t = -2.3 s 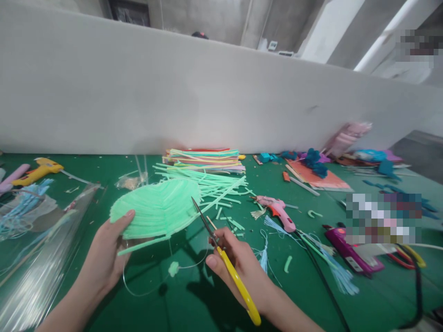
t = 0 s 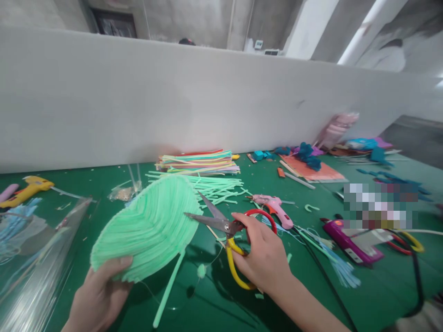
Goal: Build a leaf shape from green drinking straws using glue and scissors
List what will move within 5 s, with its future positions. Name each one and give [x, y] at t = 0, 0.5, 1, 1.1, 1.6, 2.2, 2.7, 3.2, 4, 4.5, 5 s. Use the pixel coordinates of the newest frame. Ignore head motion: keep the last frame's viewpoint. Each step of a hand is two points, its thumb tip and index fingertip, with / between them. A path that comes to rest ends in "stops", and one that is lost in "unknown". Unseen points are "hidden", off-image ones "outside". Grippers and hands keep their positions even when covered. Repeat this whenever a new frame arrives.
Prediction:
green leaf-shaped craft on a wire frame: hidden [149, 229] [149, 229] [149, 229] [144, 227] [138, 225] [158, 228] [165, 232] stops
scissors with yellow and red handles: [233, 231] [233, 227] [230, 227] [230, 227] [228, 229] [217, 244] [195, 268] stops
right hand: [236, 240]/[232, 216] [233, 231]/[233, 212] [235, 225]/[229, 215] [233, 224]/[230, 216] [230, 224]/[231, 225] [211, 249]/[214, 236] [203, 241]/[200, 234] [195, 259]/[205, 253] [199, 250]/[206, 254] [200, 246]/[210, 248] [206, 238]/[209, 243]

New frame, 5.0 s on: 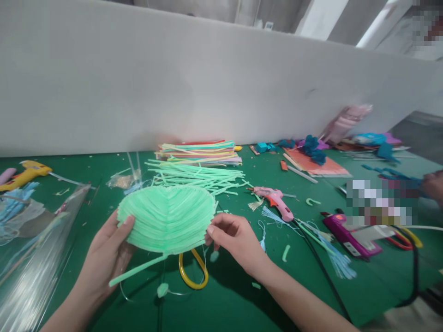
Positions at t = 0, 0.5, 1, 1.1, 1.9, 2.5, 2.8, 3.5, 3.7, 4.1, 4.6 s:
green leaf-shaped craft on a wire frame: [167, 219] [168, 219] [181, 213] [184, 212] [183, 209] [184, 209] [183, 210] [179, 213] stops
left hand: [137, 216]/[138, 200] [137, 215]/[138, 201] [142, 217]/[153, 221] [147, 222]/[155, 230] [150, 224]/[150, 238] [147, 250]/[160, 213] [181, 249]/[177, 231] [183, 246]/[179, 247] [183, 248]/[179, 238] [181, 253]/[176, 242] [175, 245]/[173, 241]
right hand: [205, 227]/[208, 232] [204, 228]/[210, 233] [221, 209]/[223, 220] [222, 207]/[223, 218] [217, 212]/[215, 215] [204, 238]/[205, 215] [199, 239]/[203, 222] [196, 246]/[199, 223] [195, 246]/[198, 221] [195, 247]/[198, 222] [195, 250]/[199, 223]

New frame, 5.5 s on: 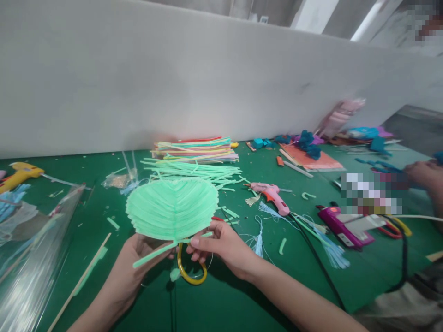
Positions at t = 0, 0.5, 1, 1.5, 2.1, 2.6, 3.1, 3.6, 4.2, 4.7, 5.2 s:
left hand: [176, 243]/[171, 234] [171, 237]/[166, 230] [173, 240]/[167, 233] [170, 241]/[165, 234] [171, 240]/[167, 233] [173, 242]/[166, 232] [170, 237]/[166, 242] [172, 235]/[168, 236] [178, 238]/[175, 232] [176, 236]/[174, 233] [177, 244]/[174, 241]
right hand: [191, 245]/[190, 243] [198, 225]/[199, 228] [200, 224]/[205, 228] [197, 231]/[201, 233] [196, 232]/[201, 236] [199, 228]/[203, 227] [199, 224]/[210, 227] [192, 237]/[190, 231] [204, 219]/[208, 215] [205, 219]/[212, 217] [187, 251]/[187, 245]

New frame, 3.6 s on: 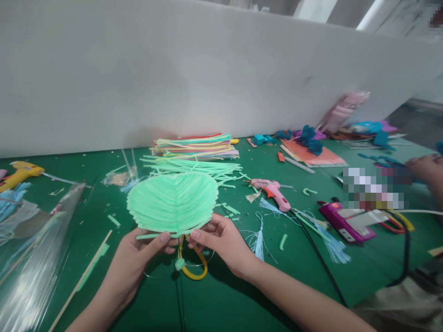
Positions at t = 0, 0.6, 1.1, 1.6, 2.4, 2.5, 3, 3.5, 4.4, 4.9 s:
green leaf-shaped craft on a wire frame: [173, 203] [167, 203] [167, 203] [168, 206] [129, 193] [127, 191] [156, 192] [144, 232] [150, 244] [174, 295]
left hand: [172, 232]/[168, 233] [178, 234]/[175, 229] [176, 233]/[174, 229] [177, 241]/[174, 238] [134, 209]/[133, 195] [131, 208]/[134, 194] [163, 243]/[162, 212] [146, 221]/[131, 204] [143, 242]/[134, 221] [175, 245]/[168, 225]
right hand: [192, 233]/[190, 227] [204, 216]/[208, 212] [205, 216]/[212, 213] [187, 247]/[187, 241] [212, 216]/[220, 209] [201, 226]/[199, 228] [193, 190]/[192, 195] [186, 196]/[180, 205] [185, 213]/[181, 215] [180, 248]/[173, 251]

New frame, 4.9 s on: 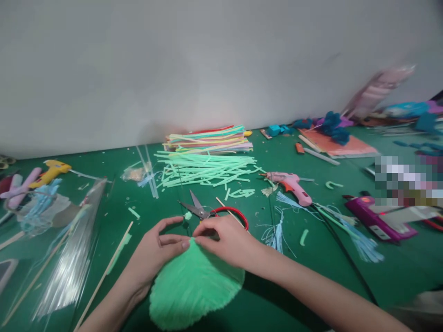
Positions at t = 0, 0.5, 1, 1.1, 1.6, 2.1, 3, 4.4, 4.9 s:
green leaf-shaped craft on a wire frame: [195, 283] [196, 283] [197, 283] [197, 282] [196, 267] [197, 263] [198, 261] [214, 293] [218, 293]
left hand: [194, 236]/[185, 218] [193, 237]/[182, 221] [193, 238]/[182, 222] [192, 238]/[181, 221] [188, 233]/[176, 214] [180, 232]/[167, 209] [174, 228]/[160, 204] [197, 255]/[194, 263] [199, 256]/[199, 264]
right hand: [198, 239]/[191, 242] [213, 241]/[193, 242] [218, 240]/[200, 243] [219, 238]/[202, 243] [212, 233]/[209, 230] [214, 227]/[212, 226] [214, 223]/[213, 225] [205, 252]/[203, 243] [209, 245]/[212, 246]

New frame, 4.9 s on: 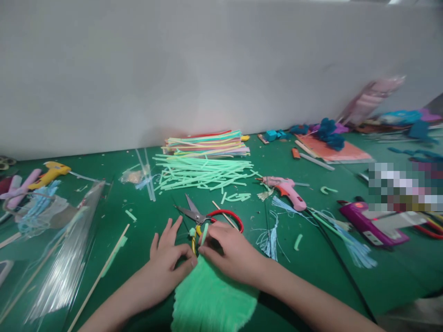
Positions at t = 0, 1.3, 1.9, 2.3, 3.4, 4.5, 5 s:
green leaf-shaped craft on a wire frame: [211, 297] [211, 295] [215, 295] [218, 296] [217, 298] [214, 297] [207, 273]
left hand: [193, 260]/[193, 268] [201, 249]/[203, 253] [200, 242]/[206, 240] [204, 245]/[207, 248] [204, 251]/[205, 248] [203, 245]/[203, 251] [188, 234]/[185, 238]
right hand: [203, 249]/[206, 250] [214, 258]/[194, 226] [208, 255]/[199, 245] [210, 251]/[206, 249] [211, 253]/[210, 254] [206, 249]/[204, 250] [215, 227]/[210, 229]

